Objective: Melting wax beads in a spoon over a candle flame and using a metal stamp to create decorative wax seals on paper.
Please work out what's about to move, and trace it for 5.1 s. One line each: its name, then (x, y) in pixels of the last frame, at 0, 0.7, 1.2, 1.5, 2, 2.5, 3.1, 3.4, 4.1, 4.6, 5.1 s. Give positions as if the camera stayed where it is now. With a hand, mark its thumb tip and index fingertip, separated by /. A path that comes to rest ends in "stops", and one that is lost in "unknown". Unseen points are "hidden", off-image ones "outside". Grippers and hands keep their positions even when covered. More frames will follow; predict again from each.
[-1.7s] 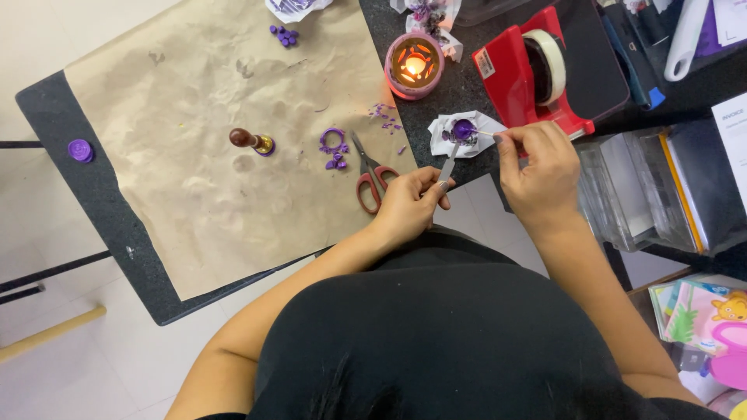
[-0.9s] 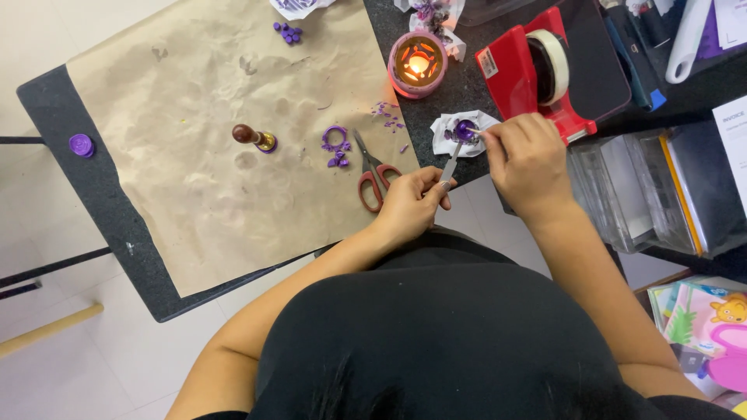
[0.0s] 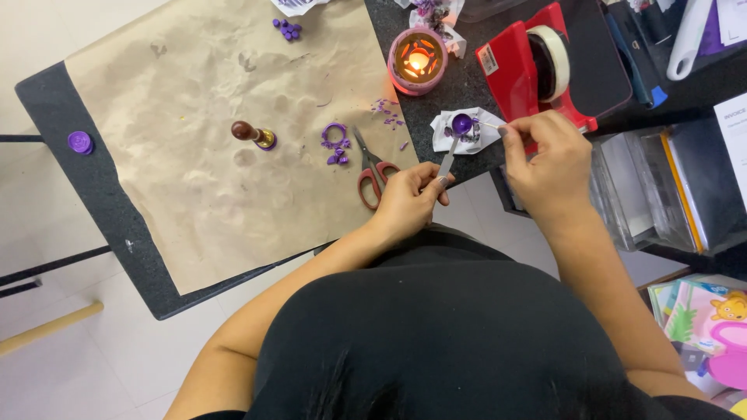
metal wax melting spoon: (454, 144) (453, 143) (453, 144) (451, 141) (450, 142) (449, 143) (451, 143) (451, 142) (449, 141) (419, 133) (317, 167)
thin stirring stick: (491, 126) (474, 137) (470, 131) (478, 129) (476, 137) (468, 140) (473, 137) (472, 137) (473, 136) (470, 130) (470, 130)
left hand: (441, 178)/(450, 180) (439, 178)/(450, 179) (441, 179)/(451, 180) (439, 178)/(450, 178) (437, 178)/(451, 178) (436, 180)/(450, 180) (438, 180)/(451, 180) (439, 178)/(452, 178) (437, 177)/(449, 177) (415, 176)/(424, 181) (320, 212)/(325, 209)
right hand: (504, 126)/(508, 134) (483, 133)/(489, 138) (476, 130)/(483, 136) (491, 132)/(494, 137) (482, 139)/(484, 142) (479, 149)/(473, 154) (484, 145)/(479, 140) (482, 146)/(474, 142) (485, 141)/(479, 143) (426, 164)/(422, 166) (336, 183)/(335, 186)

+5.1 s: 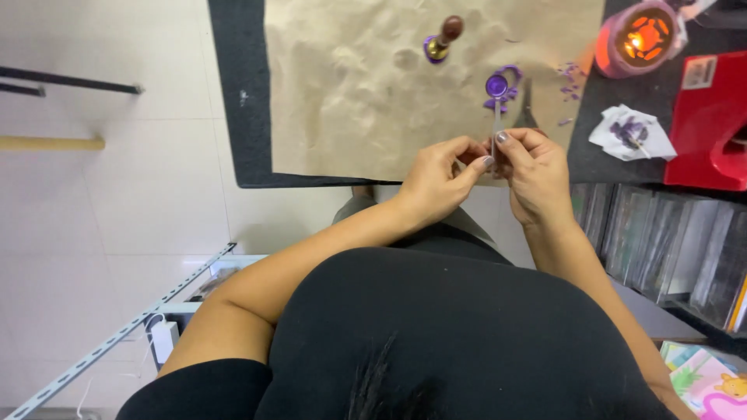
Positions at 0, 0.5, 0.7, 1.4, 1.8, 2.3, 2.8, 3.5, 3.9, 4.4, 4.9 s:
metal wax melting spoon: (497, 110) (443, 131) (442, 128) (418, 121) (415, 123) (412, 123) stops
left hand: (485, 157)/(486, 156) (311, 120)/(310, 118) (282, 132)/(279, 131) (406, 182)/(398, 133) (311, 140)/(292, 116) (235, 133)/(229, 119) (223, 136)/(231, 121) stops
right hand: (498, 134)/(495, 137) (462, 150)/(458, 152) (458, 143)/(457, 147) (434, 135)/(433, 142) (432, 139)/(431, 146) (431, 140)/(429, 145) (432, 138)/(430, 143) (429, 138)/(427, 143) (433, 140)/(430, 149) (436, 137)/(435, 143) (431, 135)/(429, 145)

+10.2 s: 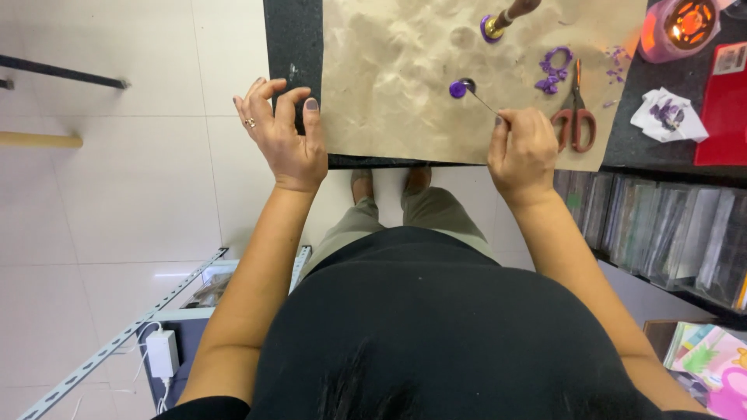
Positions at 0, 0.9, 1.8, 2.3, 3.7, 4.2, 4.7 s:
metal wax melting spoon: (480, 99) (479, 101) (704, 121) (679, 47) (669, 51) stops
bunch of purple wax scraps: (549, 85) (549, 85) (549, 85) (549, 85) (550, 82) (702, 23) (702, 16)
left hand: (310, 103)/(309, 98) (310, 98)/(308, 96) (325, 92)/(325, 90) (323, 93)/(321, 94) (321, 91)/(318, 92) (322, 89)/(323, 86) (320, 89)/(322, 84)
right hand: (503, 118)/(502, 116) (503, 120)/(501, 117) (696, 150)/(696, 147) (639, 83)/(649, 65) (556, 85)/(559, 81) (705, 30)/(704, 24) (717, 17)/(716, 8)

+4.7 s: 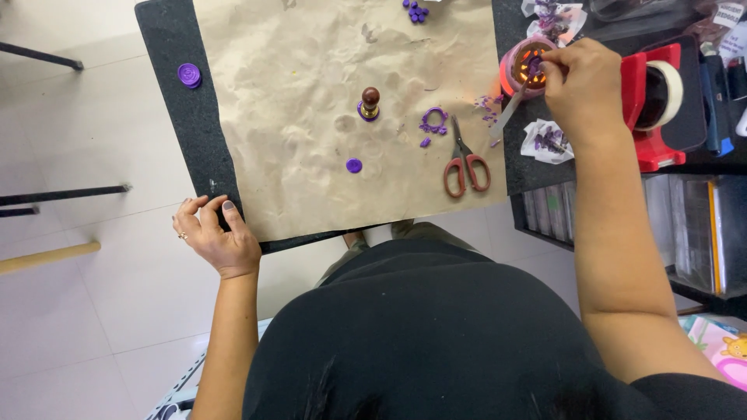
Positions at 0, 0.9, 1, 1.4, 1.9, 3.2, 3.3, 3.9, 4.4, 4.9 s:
right hand: (547, 64)/(544, 56) (523, 101)/(504, 107) (518, 102)/(500, 108) (510, 99)/(499, 98) (498, 89)/(491, 88) (555, 62)/(553, 57) (553, 64)/(552, 57) (441, 134)/(446, 125) (492, 90)/(492, 93) (544, 62)/(548, 62)

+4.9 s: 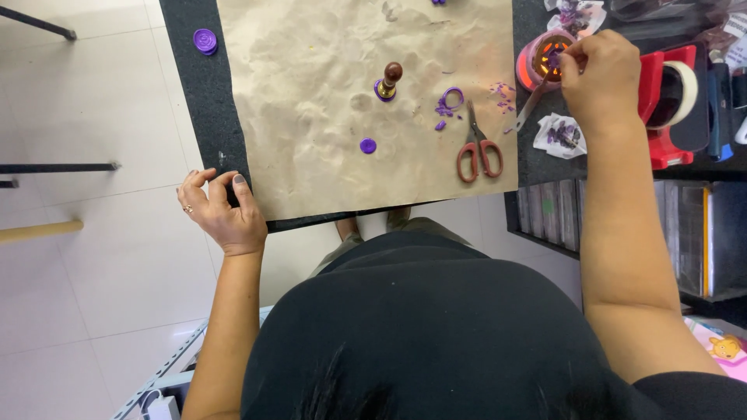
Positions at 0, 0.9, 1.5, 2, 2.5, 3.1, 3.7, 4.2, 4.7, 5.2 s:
small purple wax piece: (440, 126) (440, 126) (440, 126) (440, 126) (487, 95) (563, 57) hidden hidden hidden hidden
left hand: (232, 179)/(236, 176) (239, 178)/(239, 180) (234, 179)/(237, 176) (238, 177)/(239, 181) (238, 178)/(237, 182) (234, 177)/(238, 174) (235, 177)/(238, 175) (235, 177)/(237, 175) (353, 95)/(355, 65) (374, 99)/(372, 58)
right hand: (564, 56)/(568, 56) (442, 126)/(450, 124) (570, 56)/(571, 57) (454, 129)/(453, 122) (490, 90)/(490, 90) (593, 65)/(568, 57) (574, 64)/(560, 50) (440, 98)/(422, 81) (389, 90)/(381, 64) (388, 86)/(383, 76)

